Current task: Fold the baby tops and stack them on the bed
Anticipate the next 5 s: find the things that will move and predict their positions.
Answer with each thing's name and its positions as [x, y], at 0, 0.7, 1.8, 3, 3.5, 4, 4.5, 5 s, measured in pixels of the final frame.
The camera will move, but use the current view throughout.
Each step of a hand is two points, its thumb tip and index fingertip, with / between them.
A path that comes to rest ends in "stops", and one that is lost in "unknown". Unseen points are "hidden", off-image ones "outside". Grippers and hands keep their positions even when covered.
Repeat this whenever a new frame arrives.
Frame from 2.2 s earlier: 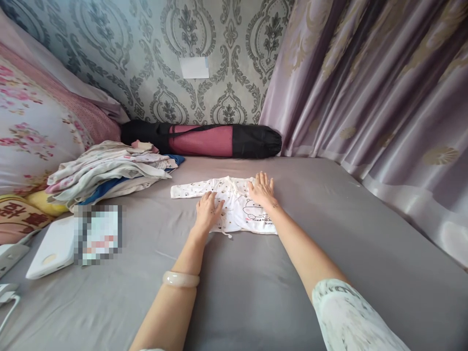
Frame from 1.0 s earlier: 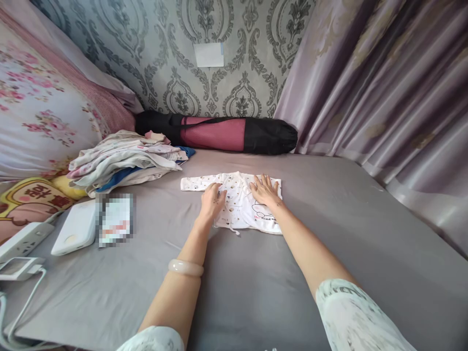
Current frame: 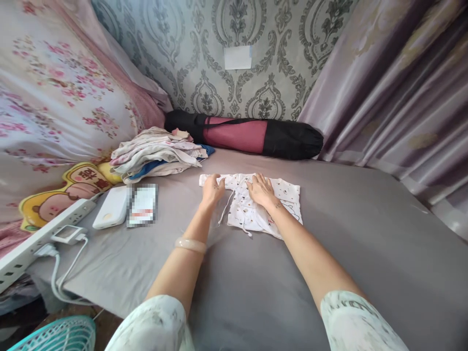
white patterned baby top: [254, 202] [257, 201] [261, 203] [264, 206] stops
left hand: [222, 179]/[220, 177] [205, 178]/[203, 177] [234, 158]/[231, 155] [241, 180]/[245, 168] [244, 186]/[247, 176] [259, 186]/[259, 178] stops
right hand: [248, 183]/[253, 177] [234, 183]/[239, 174] [263, 170]/[258, 170] [272, 189]/[272, 183] [278, 193]/[278, 177] [262, 191]/[261, 180] [262, 193]/[260, 183] [266, 191]/[267, 184]

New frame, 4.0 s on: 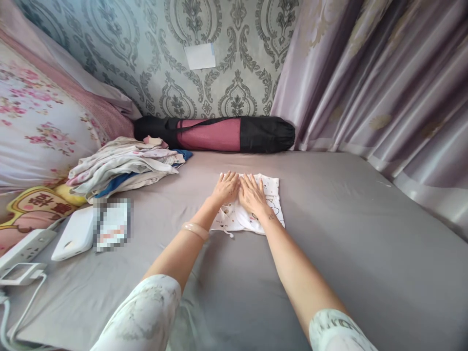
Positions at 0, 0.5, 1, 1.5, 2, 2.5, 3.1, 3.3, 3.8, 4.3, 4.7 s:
left hand: [238, 184]/[239, 176] [239, 187]/[239, 180] [241, 187]/[237, 178] [238, 183]/[234, 174] [235, 185]/[229, 176] [236, 216]/[234, 201] [226, 231]/[229, 217] [215, 230]/[220, 223] [211, 224]/[220, 221] [217, 223]/[222, 213] [214, 224]/[219, 226]
right hand: [241, 189]/[240, 178] [242, 190]/[240, 181] [246, 188]/[247, 181] [249, 186]/[251, 178] [258, 185]/[263, 180] [250, 206]/[257, 193] [254, 248]/[249, 229] [271, 241]/[262, 231] [284, 235]/[269, 225] [280, 227]/[269, 225] [284, 232]/[269, 227]

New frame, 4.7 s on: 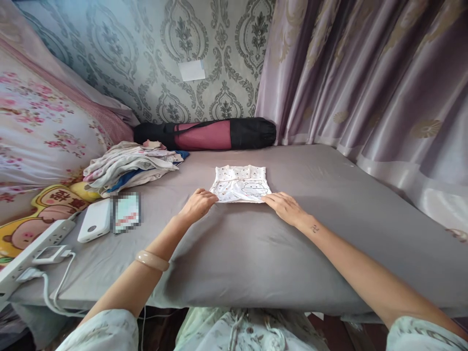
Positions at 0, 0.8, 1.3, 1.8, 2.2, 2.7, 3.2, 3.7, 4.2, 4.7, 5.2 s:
left hand: [215, 202]/[219, 205] [215, 202]/[219, 202] [218, 182]/[220, 182] [218, 177]/[220, 177] [219, 175]/[221, 174] [217, 175]/[216, 174] [215, 186]/[211, 190] [214, 186]/[213, 192] [213, 181]/[211, 179] [238, 179]/[237, 176] [237, 180]/[234, 175]
right hand: [272, 203]/[260, 202] [276, 204]/[264, 205] [267, 181]/[262, 181] [264, 175]/[260, 176] [265, 174]/[260, 176] [263, 173]/[265, 172] [267, 184]/[272, 190] [267, 185]/[269, 192] [272, 178]/[273, 181] [240, 181]/[237, 174] [241, 182]/[239, 175]

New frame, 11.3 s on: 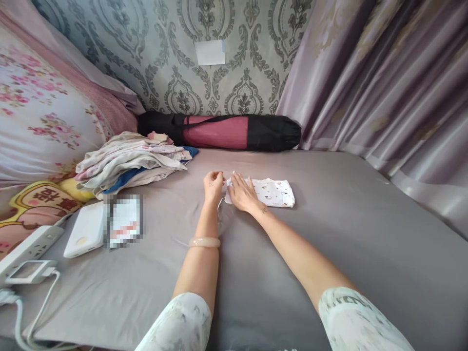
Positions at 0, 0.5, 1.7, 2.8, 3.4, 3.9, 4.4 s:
white patterned baby top: [261, 192] [261, 192] [261, 192] [259, 192] [258, 192] [258, 191] [259, 180]
left hand: [222, 172]/[223, 173] [247, 190]/[247, 182] [254, 189]/[252, 181] [235, 183]/[243, 182] [235, 185]/[236, 181] [235, 184]/[237, 180] [233, 168]/[235, 167]
right hand: [231, 186]/[232, 175] [252, 192]/[250, 182] [263, 189]/[263, 181] [278, 185]/[273, 185] [279, 190]/[278, 185] [279, 188]/[277, 182] [287, 174]/[282, 170]

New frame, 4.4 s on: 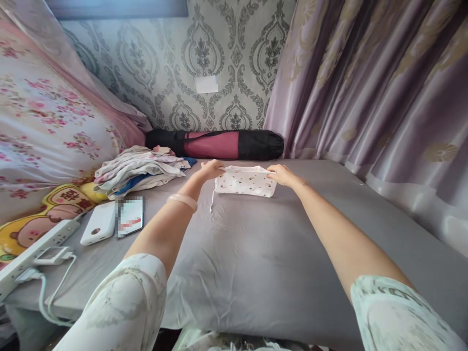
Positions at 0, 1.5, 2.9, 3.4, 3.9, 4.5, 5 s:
white patterned baby top: [245, 181] [244, 201] stops
left hand: [223, 172]/[225, 171] [234, 197]/[238, 193] [233, 198]/[229, 189] [232, 201]/[229, 193] [239, 199]/[237, 191] [237, 201]/[235, 193] [219, 200]/[218, 192]
right hand: [268, 176]/[265, 173] [246, 199]/[242, 192] [257, 198]/[258, 189] [256, 200]/[258, 192] [247, 198]/[248, 190] [246, 199]/[247, 192] [234, 200]/[236, 191]

